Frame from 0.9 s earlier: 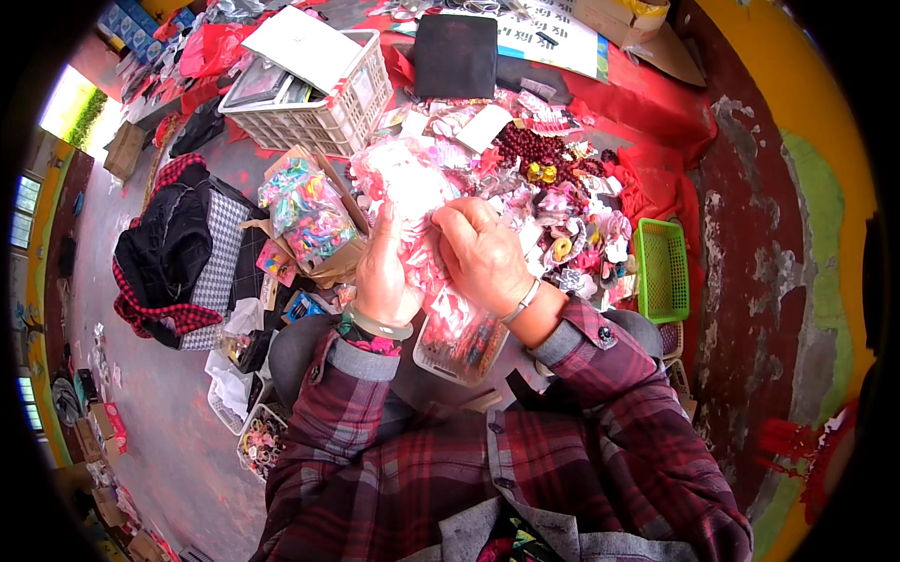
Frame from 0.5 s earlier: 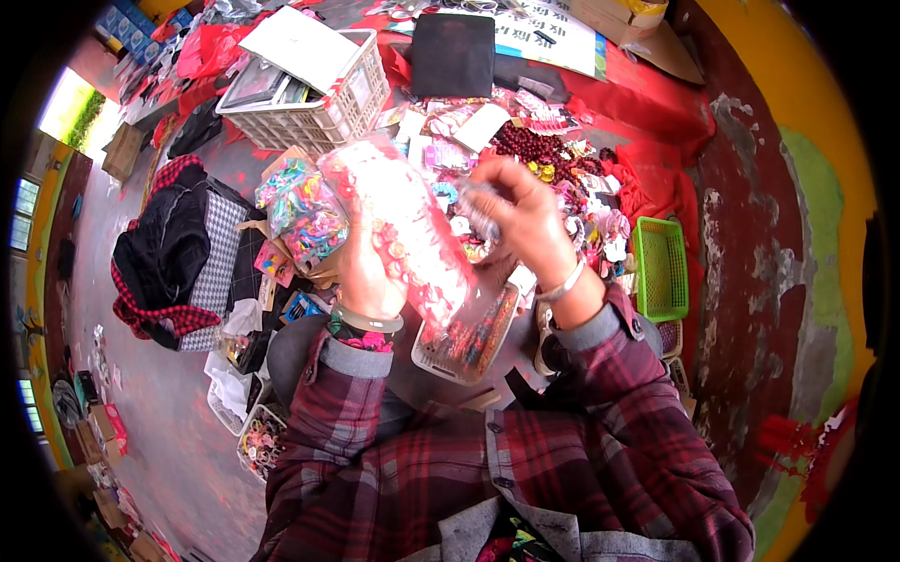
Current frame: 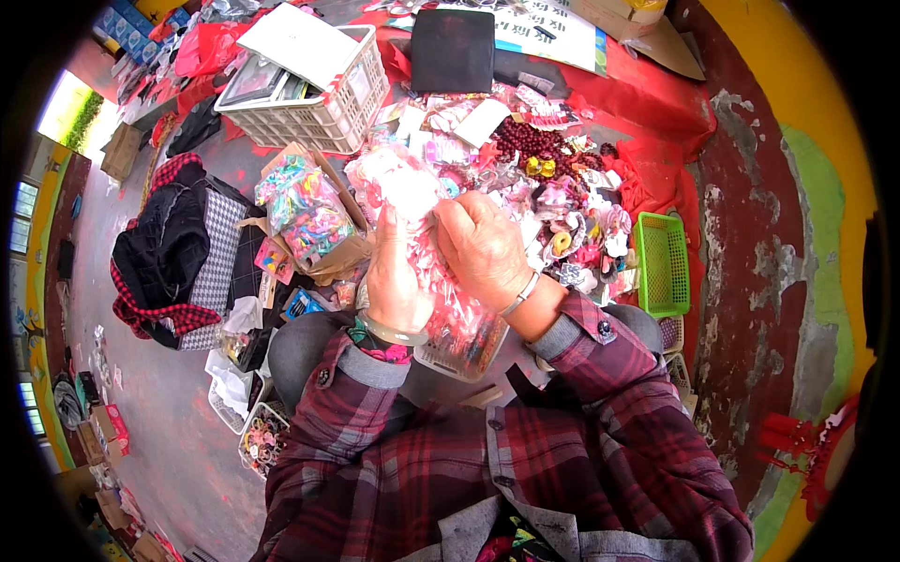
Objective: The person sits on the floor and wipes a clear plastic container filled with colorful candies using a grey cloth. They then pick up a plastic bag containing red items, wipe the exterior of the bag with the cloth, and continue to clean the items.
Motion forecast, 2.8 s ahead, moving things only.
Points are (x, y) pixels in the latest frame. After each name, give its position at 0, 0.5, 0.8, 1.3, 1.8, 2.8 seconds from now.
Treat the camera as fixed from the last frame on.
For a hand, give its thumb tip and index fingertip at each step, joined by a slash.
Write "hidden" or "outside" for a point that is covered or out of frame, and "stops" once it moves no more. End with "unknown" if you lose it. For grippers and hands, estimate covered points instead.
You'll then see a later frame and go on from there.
clear plastic bag of red items: (415, 225) (416, 219) (421, 223) (395, 225) (385, 215) (408, 206)
grey cloth: (473, 210) (468, 214) (464, 216) (505, 198) (441, 226) (450, 209)
left hand: (384, 212)/(415, 189) (386, 205)/(425, 186) (386, 205)/(426, 188) (344, 199)/(378, 176) (348, 205)/(375, 180) (423, 223)/(421, 195)
right hand: (439, 230)/(445, 218) (446, 216)/(454, 205) (455, 205)/(464, 194) (504, 154)/(499, 157) (426, 232)/(438, 208) (441, 219)/(447, 185)

